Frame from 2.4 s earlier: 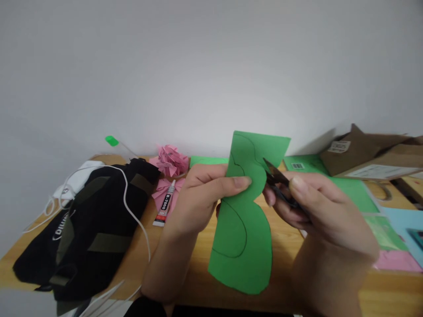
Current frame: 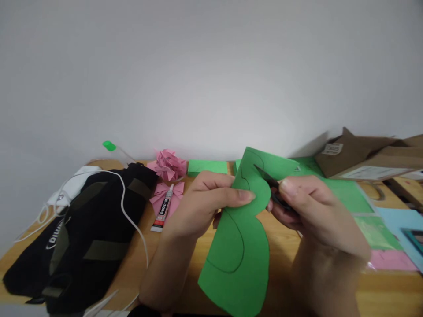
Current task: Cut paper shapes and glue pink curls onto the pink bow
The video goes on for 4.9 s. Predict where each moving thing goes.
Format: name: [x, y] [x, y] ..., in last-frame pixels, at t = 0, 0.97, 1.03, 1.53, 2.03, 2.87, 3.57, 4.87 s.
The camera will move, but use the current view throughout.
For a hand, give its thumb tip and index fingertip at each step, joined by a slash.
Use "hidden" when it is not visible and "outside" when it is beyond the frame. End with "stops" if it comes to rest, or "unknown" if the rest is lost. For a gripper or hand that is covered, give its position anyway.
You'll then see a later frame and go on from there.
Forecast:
right hand: [283, 177]/[298, 218] [285, 175]/[281, 216] [284, 173]/[278, 213] [320, 215]/[313, 241] [292, 185]/[295, 205] unknown

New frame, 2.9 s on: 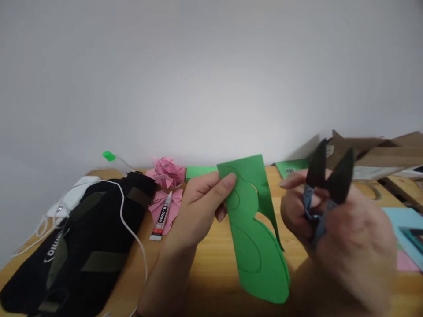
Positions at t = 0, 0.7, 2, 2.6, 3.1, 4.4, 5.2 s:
left hand: [237, 173]/[226, 204] [230, 174]/[217, 211] [240, 183]/[214, 218] [236, 178]/[217, 215] [237, 177]/[216, 214] [236, 175]/[223, 207] [237, 173]/[218, 210]

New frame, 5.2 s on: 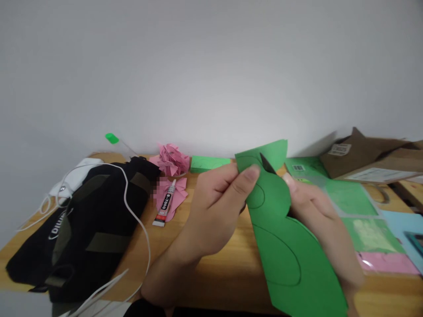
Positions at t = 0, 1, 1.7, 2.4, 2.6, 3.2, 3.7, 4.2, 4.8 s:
left hand: [263, 164]/[235, 202] [262, 167]/[238, 206] [265, 170]/[236, 210] [265, 173]/[239, 212] [270, 170]/[240, 212] [269, 172]/[240, 214] [270, 174]/[236, 212] [270, 170]/[235, 209] [241, 150]/[224, 187]
right hand: [284, 173]/[288, 221] [281, 182]/[284, 225] [279, 185]/[291, 226] [283, 189]/[292, 230] [288, 192]/[289, 233] [282, 186]/[294, 228] [283, 192]/[298, 228] [285, 190]/[294, 227] [280, 195]/[285, 191]

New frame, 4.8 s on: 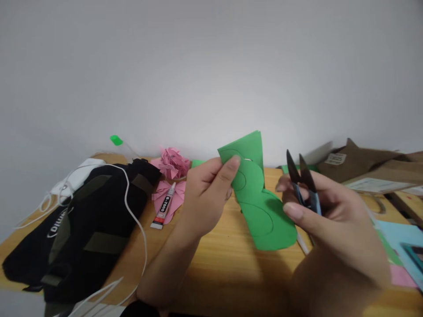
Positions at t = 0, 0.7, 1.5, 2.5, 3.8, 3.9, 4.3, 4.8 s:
left hand: [239, 156]/[222, 190] [258, 166]/[264, 177] [237, 150]/[249, 163] [267, 167]/[283, 177] [281, 185]/[285, 215] [280, 185]/[282, 211] [279, 183]/[278, 209] [277, 181]/[278, 210]
right hand: [274, 199]/[279, 196] [264, 186]/[271, 202] [272, 175]/[275, 185] [307, 181]/[276, 163] [314, 182]/[285, 214] [319, 181]/[287, 216] [310, 175]/[294, 215] [297, 175]/[290, 217]

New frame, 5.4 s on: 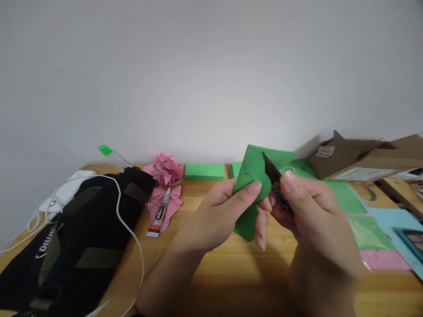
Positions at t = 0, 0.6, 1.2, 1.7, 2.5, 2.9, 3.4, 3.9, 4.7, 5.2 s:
left hand: [262, 181]/[265, 210] [258, 179]/[265, 212] [259, 180]/[277, 196] [265, 185]/[261, 216] [264, 187]/[261, 206] [264, 187]/[266, 208] [265, 188]/[263, 206] [266, 188]/[261, 202] [265, 189]/[260, 202] [265, 187]/[264, 201]
right hand: [279, 172]/[274, 216] [280, 172]/[272, 214] [311, 179]/[292, 220] [303, 183]/[294, 225] [303, 181]/[294, 221] [299, 182]/[293, 222] [302, 185]/[294, 224] [307, 185]/[296, 224] [303, 186]/[297, 225] [302, 182]/[298, 222]

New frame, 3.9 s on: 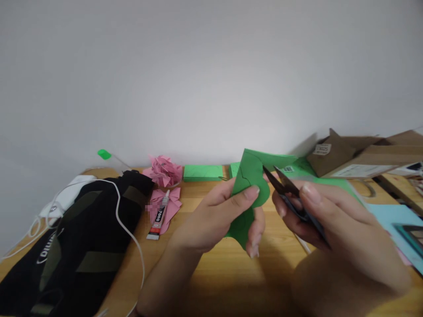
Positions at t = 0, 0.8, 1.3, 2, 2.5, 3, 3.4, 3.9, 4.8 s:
left hand: [259, 188]/[255, 201] [259, 189]/[254, 202] [258, 187]/[258, 201] [262, 188]/[262, 201] [268, 185]/[261, 196] [275, 195]/[269, 210] [273, 194]/[272, 209] stops
right hand: [297, 183]/[290, 222] [294, 185]/[290, 223] [293, 181]/[291, 221] [292, 184]/[291, 224] [292, 177]/[290, 221] [292, 175]/[299, 219] [294, 173]/[299, 216] [291, 173]/[298, 216] [289, 172]/[297, 216]

